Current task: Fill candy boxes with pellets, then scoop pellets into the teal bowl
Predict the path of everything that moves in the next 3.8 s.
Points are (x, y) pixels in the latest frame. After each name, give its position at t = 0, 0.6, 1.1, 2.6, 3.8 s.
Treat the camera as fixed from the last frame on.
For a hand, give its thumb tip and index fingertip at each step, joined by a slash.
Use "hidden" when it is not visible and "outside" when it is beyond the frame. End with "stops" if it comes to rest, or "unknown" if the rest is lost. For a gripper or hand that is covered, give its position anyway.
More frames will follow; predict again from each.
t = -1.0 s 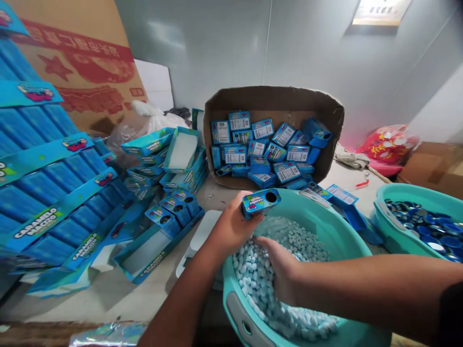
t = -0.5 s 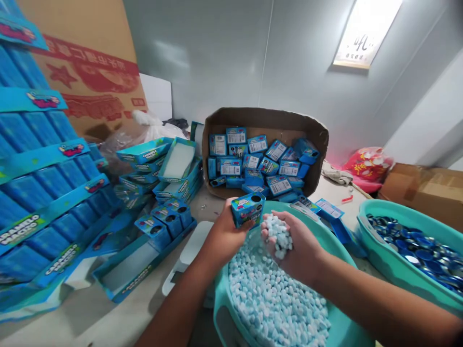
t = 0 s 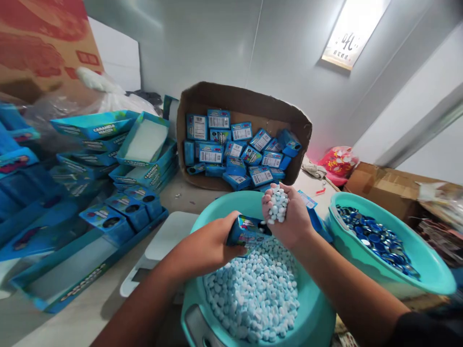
blue candy box: (236, 214) (246, 230) (248, 230) (239, 211) (235, 204)
right hand: (277, 186)/(276, 186) (275, 184)/(272, 189) (272, 190)/(270, 189) (235, 269)/(243, 272) (220, 251)/(206, 276)

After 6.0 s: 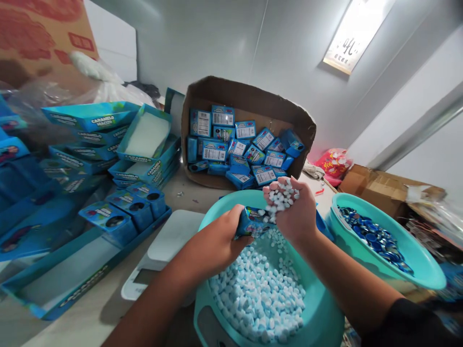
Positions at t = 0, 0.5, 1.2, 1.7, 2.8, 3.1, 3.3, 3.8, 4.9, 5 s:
blue candy box: (252, 223) (254, 221) (255, 226) (255, 232) (255, 233) (256, 233) (256, 232) (255, 230) (253, 230) (251, 229)
handful of pale blue pellets: (281, 196) (277, 205) (275, 214) (281, 220) (286, 224) (285, 226) (284, 226) (280, 224) (286, 226) hidden
left hand: (251, 236)/(248, 217) (253, 235)/(249, 216) (255, 240)/(254, 225) (258, 246)/(255, 228) (259, 248)/(257, 228) (258, 248)/(256, 231) (258, 247)/(257, 232) (259, 245)/(253, 230) (252, 242)/(253, 220) (251, 240)/(251, 217)
right hand: (290, 179)/(284, 182) (287, 182)/(276, 186) (283, 190)/(272, 197) (284, 203)/(271, 209) (288, 192)/(275, 204) (286, 193)/(273, 206) (279, 201)/(274, 225) (275, 202)/(266, 220) (285, 187)/(260, 206) (282, 189)/(253, 205)

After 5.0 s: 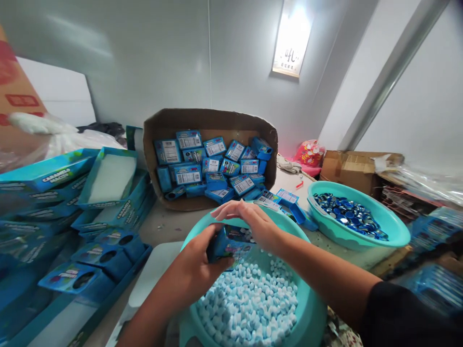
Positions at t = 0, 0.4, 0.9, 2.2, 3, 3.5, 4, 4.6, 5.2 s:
blue candy box: (230, 244) (225, 234) (217, 231) (218, 230) (218, 232) (218, 232) (216, 229) (215, 231) (208, 228)
left hand: (231, 255)/(229, 231) (228, 244)/(221, 221) (223, 236)/(211, 215) (223, 237)/(211, 216) (223, 239)/(213, 218) (222, 241)/(214, 219) (219, 239)/(209, 217) (217, 240)/(208, 217) (214, 235)/(201, 217)
right hand: (238, 202)/(219, 223) (237, 204)/(220, 218) (224, 216)/(215, 216) (229, 209)/(225, 215) (223, 217)/(225, 222) (228, 217)/(226, 220) (236, 211)/(230, 213) (229, 211)/(233, 217) (241, 198)/(228, 208)

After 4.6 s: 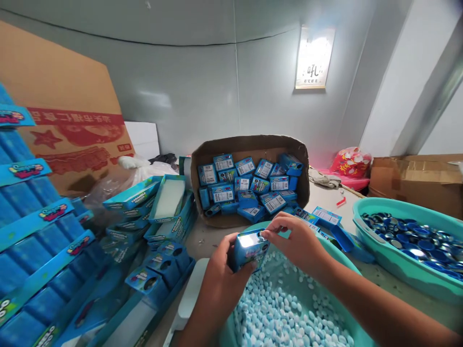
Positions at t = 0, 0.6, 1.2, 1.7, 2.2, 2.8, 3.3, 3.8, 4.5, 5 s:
blue candy box: (250, 250) (244, 246) (213, 246) (195, 258) (205, 260) (205, 262) (205, 262) (205, 262) (204, 271) (200, 282)
left hand: (252, 260)/(243, 235) (249, 254)/(237, 234) (214, 260)/(199, 239) (194, 262)/(188, 243) (202, 266)/(202, 251) outside outside (228, 257)/(228, 252) (217, 254)/(211, 250) (202, 249)/(204, 256)
right hand: (263, 230)/(267, 237) (274, 218)/(262, 227) unknown

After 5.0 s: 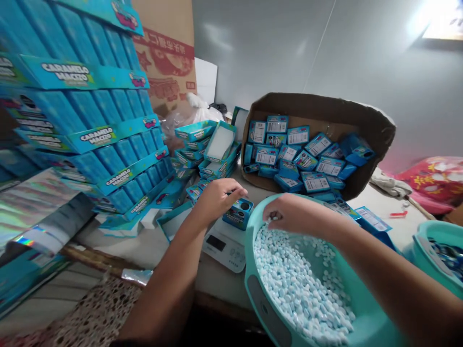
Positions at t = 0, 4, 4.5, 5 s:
right hand: (270, 228)/(266, 226) (269, 254)/(260, 241) stops

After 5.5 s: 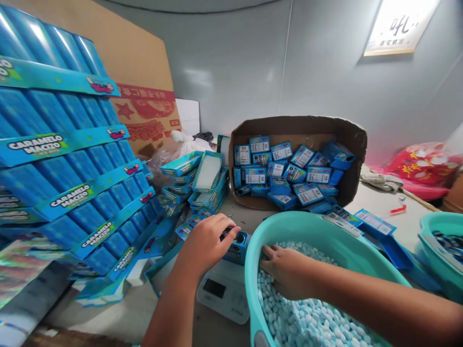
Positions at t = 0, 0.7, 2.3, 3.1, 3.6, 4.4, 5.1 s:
left hand: (237, 228)/(236, 231) (237, 228)/(236, 231) (238, 229)/(238, 232) (230, 231)/(236, 229) (231, 219)/(232, 220) (221, 217)/(224, 212) (219, 217)/(222, 213)

